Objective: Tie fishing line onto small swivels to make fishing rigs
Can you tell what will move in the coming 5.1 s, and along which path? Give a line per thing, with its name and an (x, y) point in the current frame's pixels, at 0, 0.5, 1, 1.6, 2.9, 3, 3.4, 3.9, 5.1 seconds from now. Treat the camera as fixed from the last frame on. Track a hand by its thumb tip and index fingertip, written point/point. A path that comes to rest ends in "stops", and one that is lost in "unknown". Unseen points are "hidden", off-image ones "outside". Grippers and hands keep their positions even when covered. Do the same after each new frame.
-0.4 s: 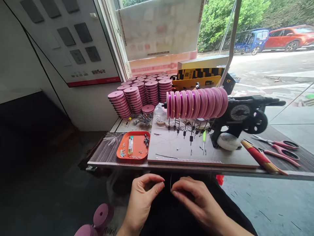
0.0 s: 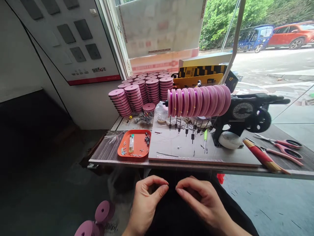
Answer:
small metal swivel: (169, 186) (172, 190) (173, 190) (174, 190) hidden hidden hidden hidden hidden
left hand: (170, 186)/(168, 186) (171, 189)/(172, 192) (171, 189)/(172, 193) (173, 190)/(173, 195) (169, 191)/(172, 198) (168, 190)/(171, 198) (167, 191)/(170, 198) stops

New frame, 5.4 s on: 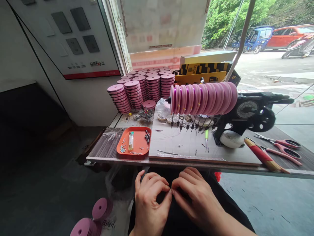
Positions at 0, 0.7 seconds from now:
right hand: (176, 186)/(176, 195) (177, 186)/(174, 186)

